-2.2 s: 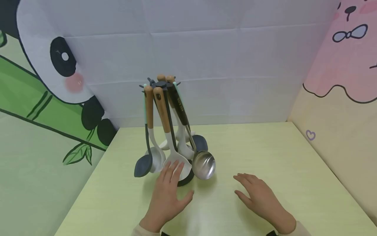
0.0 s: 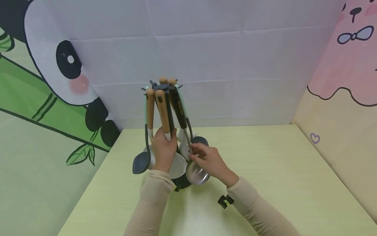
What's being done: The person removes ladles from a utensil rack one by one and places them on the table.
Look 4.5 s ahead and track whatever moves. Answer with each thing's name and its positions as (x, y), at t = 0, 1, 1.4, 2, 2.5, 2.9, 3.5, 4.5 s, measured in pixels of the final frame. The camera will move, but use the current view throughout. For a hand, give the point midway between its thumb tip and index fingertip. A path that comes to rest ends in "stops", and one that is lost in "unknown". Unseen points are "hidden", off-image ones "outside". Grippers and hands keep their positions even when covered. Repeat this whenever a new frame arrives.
utensil rack with hanging ladles: (172, 136) (175, 138) (178, 141) (181, 146) (184, 150) stops
steel ladle with black handle: (187, 138) (188, 141) (191, 144) (194, 148) (197, 153) (196, 155) (198, 157) (208, 154)
dark ladle with mint handle: (188, 122) (192, 124) (196, 127) (200, 132) (203, 136) stops
left hand: (168, 130) (172, 132) (175, 135) (178, 140) (181, 144) stops
right hand: (184, 152) (186, 155) (189, 159) (193, 163) (196, 168) (195, 171) (199, 173) (206, 171)

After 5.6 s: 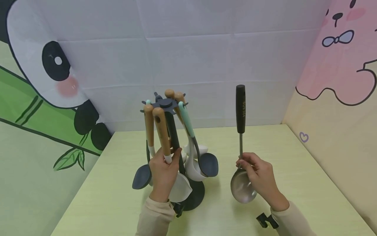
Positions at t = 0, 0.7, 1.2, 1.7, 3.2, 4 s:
steel ladle with black handle: (241, 144) (263, 143) (274, 143) (282, 147) (306, 155) (313, 159)
left hand: (172, 146) (172, 150) (168, 146) (148, 133) (154, 104) (152, 105)
right hand: (233, 160) (255, 158) (265, 158) (273, 161) (299, 166) (308, 169)

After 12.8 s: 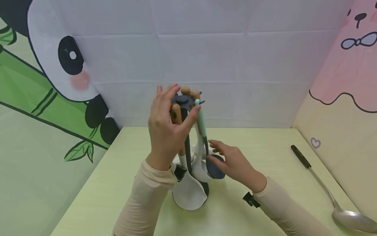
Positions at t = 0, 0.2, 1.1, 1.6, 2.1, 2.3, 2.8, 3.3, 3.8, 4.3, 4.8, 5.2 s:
dark ladle with mint handle: (206, 140) (205, 140) (205, 140) (206, 141) (209, 139) (210, 139) (217, 138) (227, 137) (242, 138) (260, 138) (270, 139) (276, 140)
left hand: (184, 97) (183, 97) (181, 97) (179, 97) (178, 97) (177, 97) (176, 97) (174, 98) stops
right hand: (202, 151) (198, 151) (199, 152) (200, 153) (203, 152) (204, 152) (210, 151) (220, 150) (233, 150) (251, 150) (262, 150) (268, 150)

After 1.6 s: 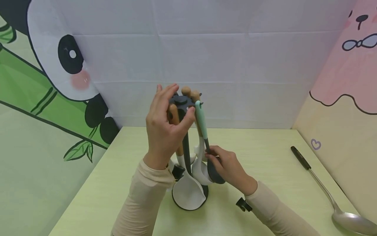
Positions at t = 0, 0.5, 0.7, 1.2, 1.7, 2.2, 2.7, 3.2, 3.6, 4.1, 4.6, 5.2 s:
dark ladle with mint handle: (207, 142) (210, 140) (211, 140) (218, 139) (228, 138) (243, 139) (261, 139) (272, 140) (277, 141) (286, 143) (291, 144) (294, 148)
left hand: (180, 97) (179, 98) (178, 98) (177, 98) (174, 99) (173, 99) (174, 99) (172, 99) stops
right hand: (201, 154) (203, 153) (204, 152) (211, 152) (220, 151) (234, 150) (251, 151) (263, 151) (269, 151) (277, 152) (283, 152) (287, 157)

